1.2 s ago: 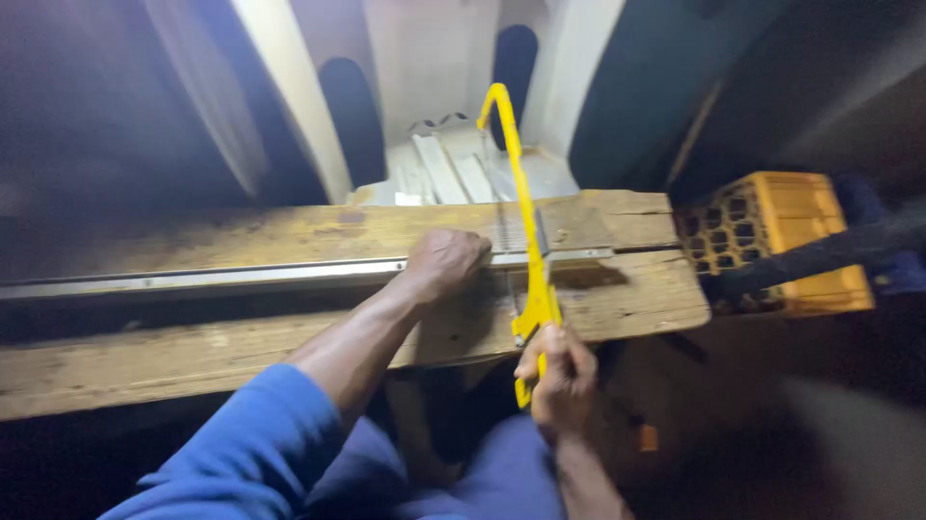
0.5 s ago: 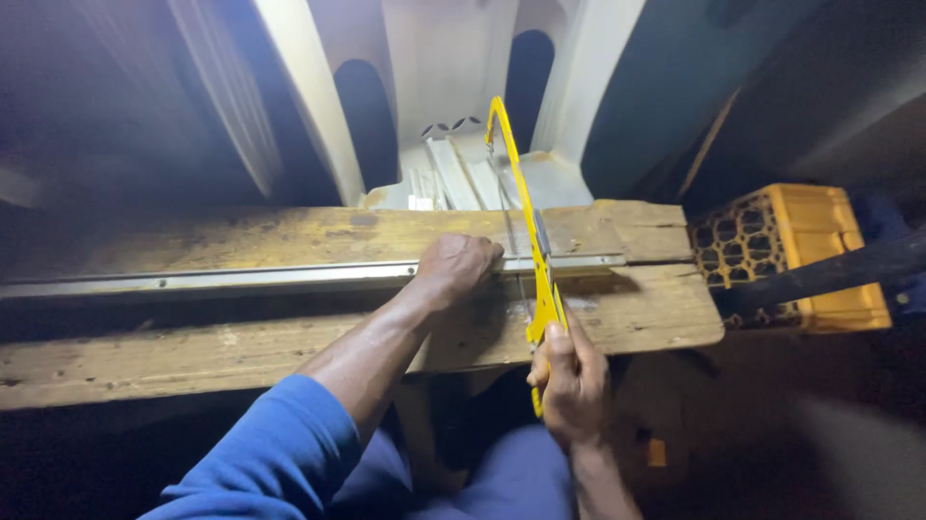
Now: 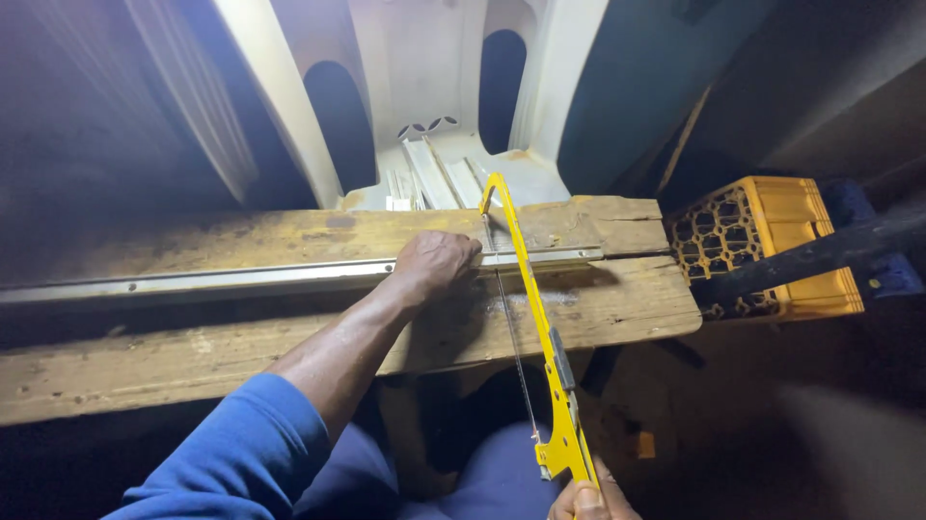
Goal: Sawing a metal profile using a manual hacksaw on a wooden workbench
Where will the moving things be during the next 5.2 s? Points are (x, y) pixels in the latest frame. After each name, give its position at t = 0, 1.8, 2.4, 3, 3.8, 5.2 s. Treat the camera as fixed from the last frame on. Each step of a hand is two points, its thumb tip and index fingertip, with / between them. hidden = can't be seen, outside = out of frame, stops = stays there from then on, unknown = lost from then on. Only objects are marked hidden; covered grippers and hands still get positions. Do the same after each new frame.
yellow hacksaw: hidden (528, 274) (523, 274) (533, 303) (545, 307) (550, 333)

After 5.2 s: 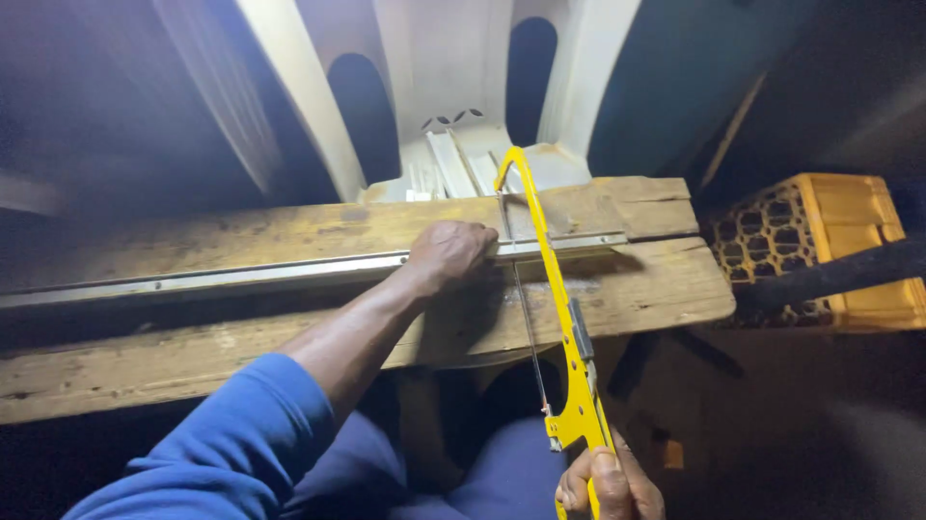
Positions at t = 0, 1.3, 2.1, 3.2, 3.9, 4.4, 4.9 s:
yellow hacksaw: (567, 326) (551, 320) (568, 316) (532, 252) (578, 317) (589, 301) (594, 314)
right hand: (610, 452)/(579, 491) (587, 447)/(574, 398) (610, 420)/(589, 466) (570, 328)/(546, 349) (623, 434)/(598, 377) (610, 396)/(616, 334) (626, 425)/(630, 365)

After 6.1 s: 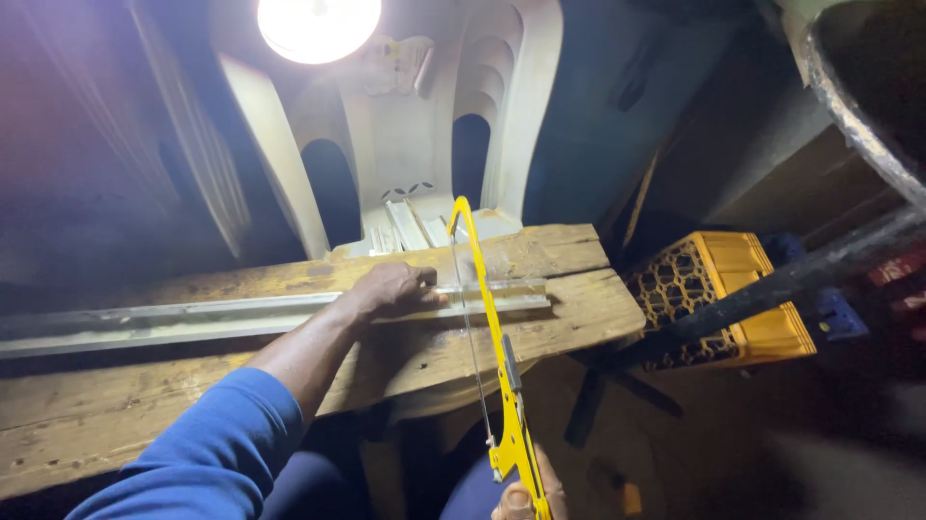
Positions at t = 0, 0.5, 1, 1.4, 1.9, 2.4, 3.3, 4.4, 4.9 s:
yellow hacksaw: hidden hidden (542, 359) (523, 359) (511, 361) (506, 363) (505, 356) (517, 381) (485, 321)
long silver metal profile: (272, 316) (265, 318) (251, 317) (253, 314) (255, 317) (264, 312) (268, 308) (267, 332) (271, 331)
left hand: (441, 298)/(430, 288) (438, 302)/(424, 291) (430, 317)/(420, 291) (432, 306)/(419, 296) (434, 312)/(419, 295) (438, 304)/(422, 285) (439, 273)/(425, 276) (435, 280)/(423, 292) (433, 286)/(428, 294)

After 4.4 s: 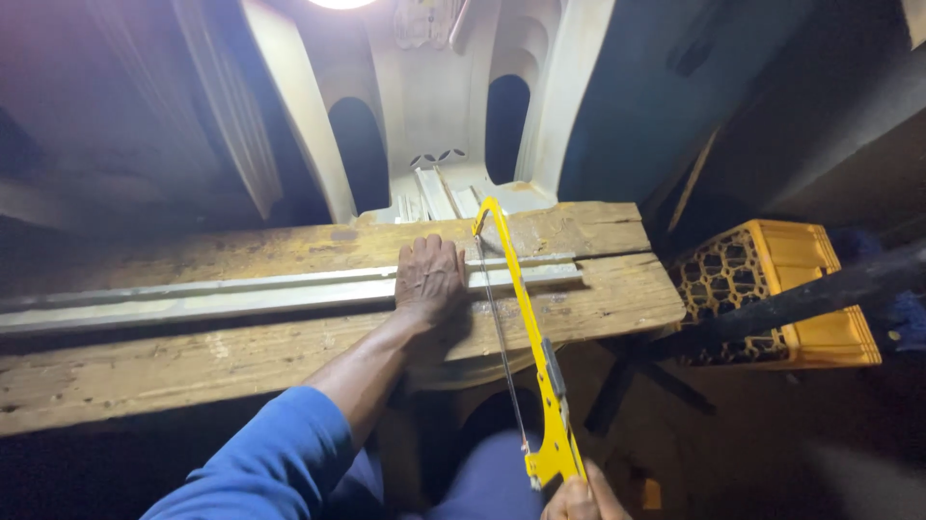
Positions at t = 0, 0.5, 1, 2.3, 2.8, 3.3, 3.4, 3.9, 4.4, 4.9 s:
yellow hacksaw: (540, 361) (509, 296) hidden (522, 328) (510, 312) (495, 266) (507, 277) (507, 279) (491, 242) (491, 250)
long silver metal profile: (289, 292) (293, 291) (291, 290) (280, 286) (294, 290) (286, 284) (290, 288) (300, 291) (294, 273) (285, 279)
right hand: (593, 457)/outside (533, 410)/(532, 379) unknown

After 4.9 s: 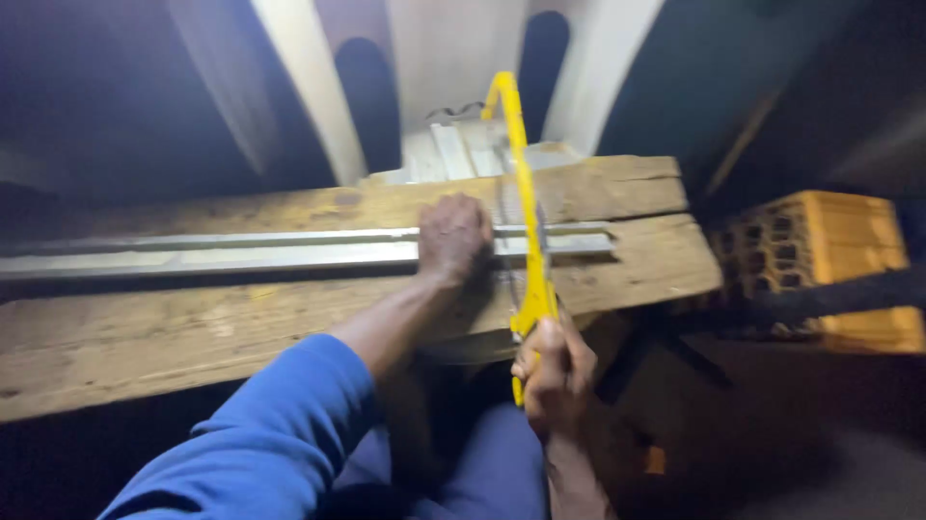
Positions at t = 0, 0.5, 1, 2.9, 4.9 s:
yellow hacksaw: (531, 235) (544, 260) (550, 304) hidden hidden
long silver metal profile: (305, 251) (325, 248) (310, 244) (325, 257) (310, 248)
right hand: (565, 345)/(549, 369) (563, 392)/(545, 380) (587, 432)/(547, 432) unknown

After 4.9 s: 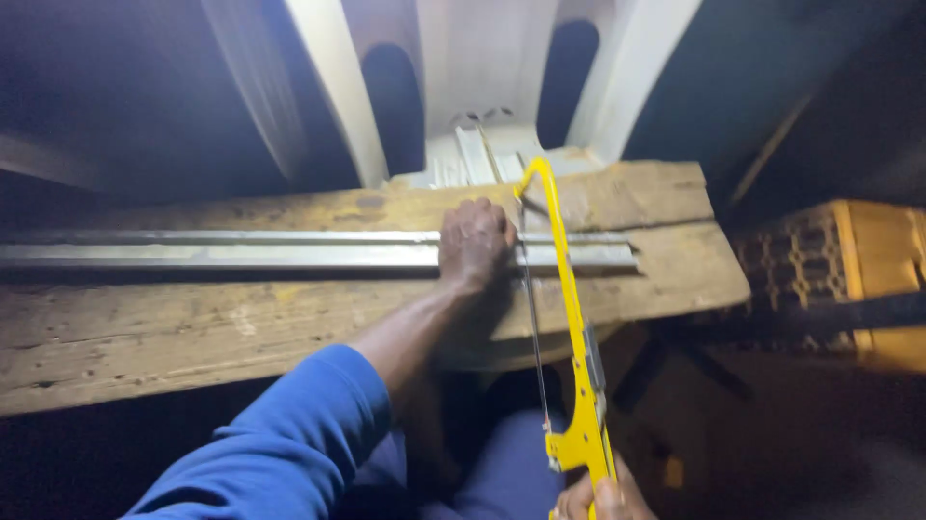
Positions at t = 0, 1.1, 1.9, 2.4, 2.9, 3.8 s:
yellow hacksaw: hidden (580, 345) (571, 309) (585, 318) (576, 300) (573, 303)
long silver metal profile: (318, 251) (331, 251) (319, 255) (318, 256) (315, 255) (298, 274)
left hand: (506, 229)/(495, 237) (518, 228)/(505, 234) (504, 237)/(479, 237) (503, 227)/(475, 241) (506, 219)/(468, 248) (495, 230)/(465, 244)

